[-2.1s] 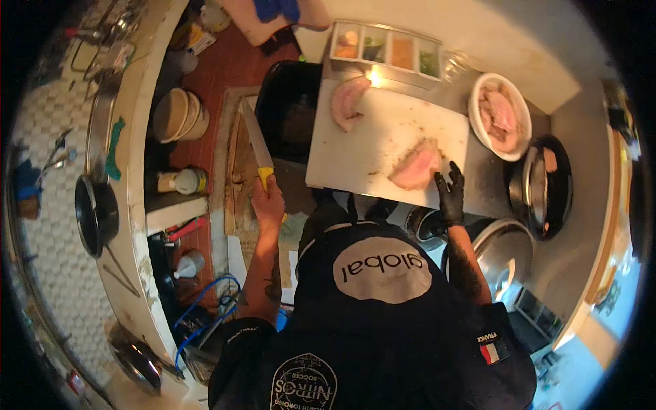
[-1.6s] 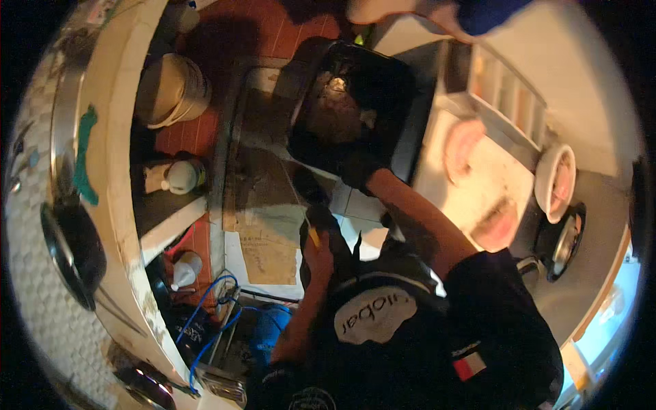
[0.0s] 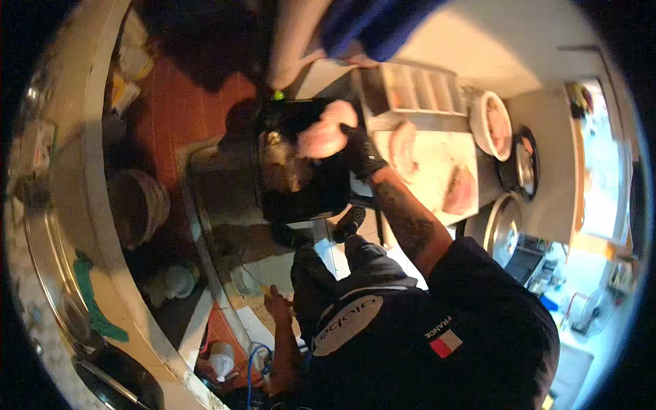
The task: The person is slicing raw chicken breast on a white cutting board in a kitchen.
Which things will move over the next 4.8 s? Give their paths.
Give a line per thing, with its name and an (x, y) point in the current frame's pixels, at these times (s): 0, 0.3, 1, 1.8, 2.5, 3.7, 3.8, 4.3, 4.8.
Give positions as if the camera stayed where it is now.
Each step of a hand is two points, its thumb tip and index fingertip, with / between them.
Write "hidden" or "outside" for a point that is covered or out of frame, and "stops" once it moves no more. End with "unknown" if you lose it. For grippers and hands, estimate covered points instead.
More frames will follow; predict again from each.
yellow-handled knife: (260, 285) (249, 295) (400, 223) (423, 205) (436, 214) (428, 188) (431, 171) (424, 186) (407, 202)
large chunk of chicken breast: (460, 191) (460, 191) (455, 191) (461, 190) (451, 187) (447, 183) (449, 180) (440, 181) (442, 183)
pink chicken slice: (326, 131) (381, 141) (402, 149) stops
left hand: (274, 287)/(276, 290) (251, 295)/(257, 296) (405, 238)/(392, 237) (424, 235)/(409, 230) (434, 248)/(423, 233) (427, 216)/(414, 211) (426, 206)/(414, 201) (423, 216)/(411, 212) (405, 236)/(393, 232)
right hand: (354, 132)/(347, 127) (383, 126)/(373, 118) (441, 188)/(431, 173) (441, 193)/(431, 179) (428, 176)/(431, 163) (426, 175)/(428, 163) (427, 175)/(427, 165) (422, 175)/(423, 160) (430, 171)/(430, 160)

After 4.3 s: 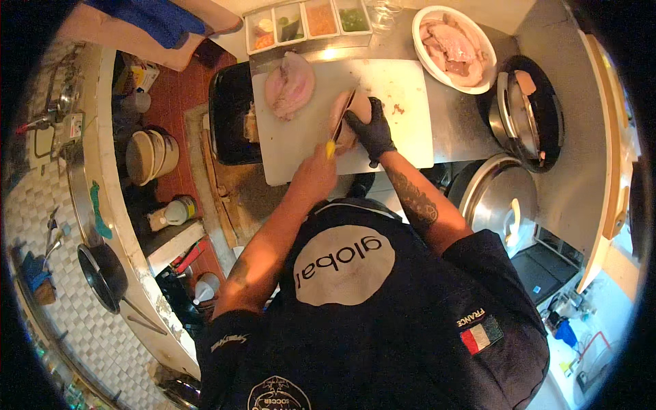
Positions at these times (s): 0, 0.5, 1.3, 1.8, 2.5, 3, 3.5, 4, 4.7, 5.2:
yellow-handled knife: (339, 125) (332, 146) (259, 167) (273, 167) (265, 177) (251, 157) (259, 136) (261, 158) (156, 265) (207, 301)
large chunk of chicken breast: (353, 118) (362, 121) (370, 122) stops
pink chicken slice: (290, 85) (290, 85) (290, 85) (290, 85) (293, 86) (330, 84) (293, 82) (279, 99) (143, 179) (88, 265)
curved chicken slice: hidden hidden hidden hidden hidden (293, 86) (297, 99) (287, 114) (150, 184) (91, 267)
pale chicken slice: (339, 115) (339, 115) (334, 124) (339, 96) (319, 101) (335, 96) (289, 80) (276, 95) (140, 179) (88, 265)
left hand: (332, 160)/(323, 154) (322, 183)/(313, 178) (264, 189)/(266, 197) (278, 195)/(274, 197) (268, 210)/(264, 210) (251, 194)/(247, 193) (253, 149)/(253, 165) (257, 180)/(251, 187) (172, 286)/(172, 283) (217, 310)/(223, 310)
right hand: (347, 114)/(365, 100) (363, 111)/(376, 100) (341, 120)/(324, 104) (347, 91)/(333, 81) (334, 89)/(299, 85) (352, 98)/(350, 85) (290, 81)/(306, 81) (282, 100)/(292, 93) (138, 182)/(133, 186) (89, 271)/(82, 267)

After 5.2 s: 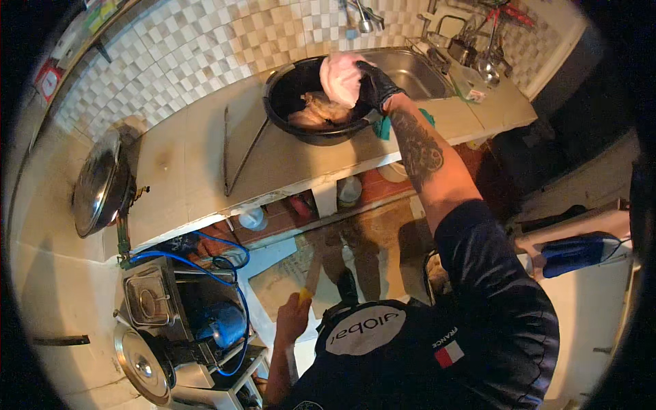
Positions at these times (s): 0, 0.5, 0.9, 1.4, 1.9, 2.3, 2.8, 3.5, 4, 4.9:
yellow-handled knife: (311, 279) (380, 275) (465, 321) (475, 351) (481, 345) (480, 334) (456, 336) (482, 355) (479, 357) (482, 352)
large chunk of chicken breast: (490, 370) (490, 370) (490, 370) (490, 364) (493, 351) (494, 348) (496, 348) (490, 360) (492, 359) (499, 361)
pink chicken slice: (341, 79) (321, 107) hidden hidden hidden hidden hidden hidden hidden hidden
curved chicken slice: (338, 82) (317, 110) hidden hidden hidden hidden hidden hidden hidden hidden
pale chicken slice: (343, 79) (323, 107) hidden hidden hidden hidden hidden hidden hidden hidden
left hand: (310, 299)/(303, 300) (365, 294)/(360, 288) (447, 328)/(446, 318) (464, 355)/(463, 347) (466, 352)/(470, 343) (466, 341)/(466, 334) (449, 336)/(440, 331) (467, 359)/(470, 351) (463, 364)/(464, 357) (467, 359)/(468, 352)
right hand: (350, 88)/(351, 73) (496, 293)/(496, 286) (482, 379)/(479, 373) (479, 356)/(473, 353) (480, 347)/(475, 348) (483, 342)/(489, 344) (482, 337)/(491, 334) (481, 352)/(488, 355) stops

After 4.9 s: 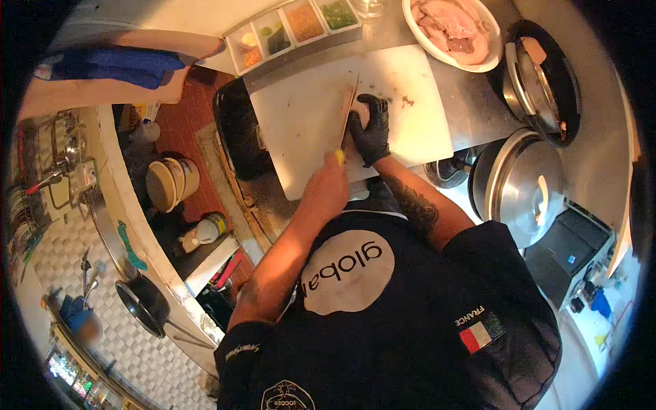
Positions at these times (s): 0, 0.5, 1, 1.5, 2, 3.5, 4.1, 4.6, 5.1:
yellow-handled knife: (345, 128) (354, 114) (327, 146) (332, 152) (318, 155) (334, 146) (340, 154) (355, 131) (355, 143)
large chunk of chicken breast: (356, 115) (361, 114) (361, 121) (352, 122) (342, 123) (357, 122) (356, 120) (362, 116) (372, 116)
left hand: (343, 169)/(333, 164) (353, 156)/(341, 147) (318, 188)/(308, 185) (328, 196)/(317, 193) (319, 193)/(312, 198) (328, 172)/(327, 177) (337, 173)/(336, 185) (352, 159)/(345, 158) (346, 178)/(336, 172)
right hand: (352, 116)/(359, 101) (356, 115)/(364, 98) (366, 114)/(375, 94) (354, 111)/(360, 97) (343, 117)/(347, 99) (344, 124)/(355, 96) (345, 121)/(358, 91) (354, 120)/(375, 89) (371, 114)/(385, 90)

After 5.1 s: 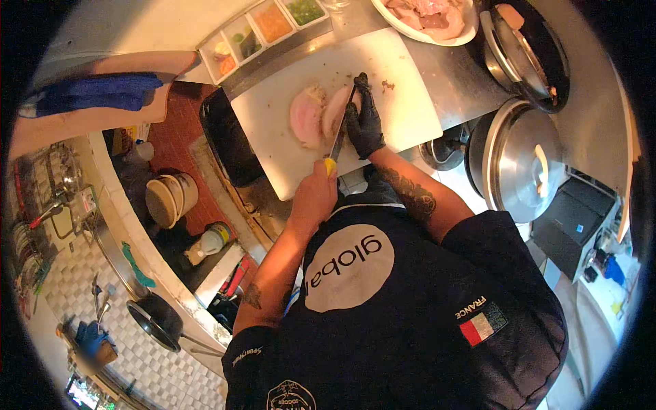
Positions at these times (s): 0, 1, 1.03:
yellow-handled knife: (339, 135) (264, 151) (261, 154)
large chunk of chicken breast: (354, 106) (371, 99) (368, 98)
left hand: (334, 172)/(324, 167) (254, 181)/(251, 187) (244, 181)/(242, 191)
right hand: (351, 104)/(361, 78) (374, 103)/(377, 75) (372, 101)/(373, 74)

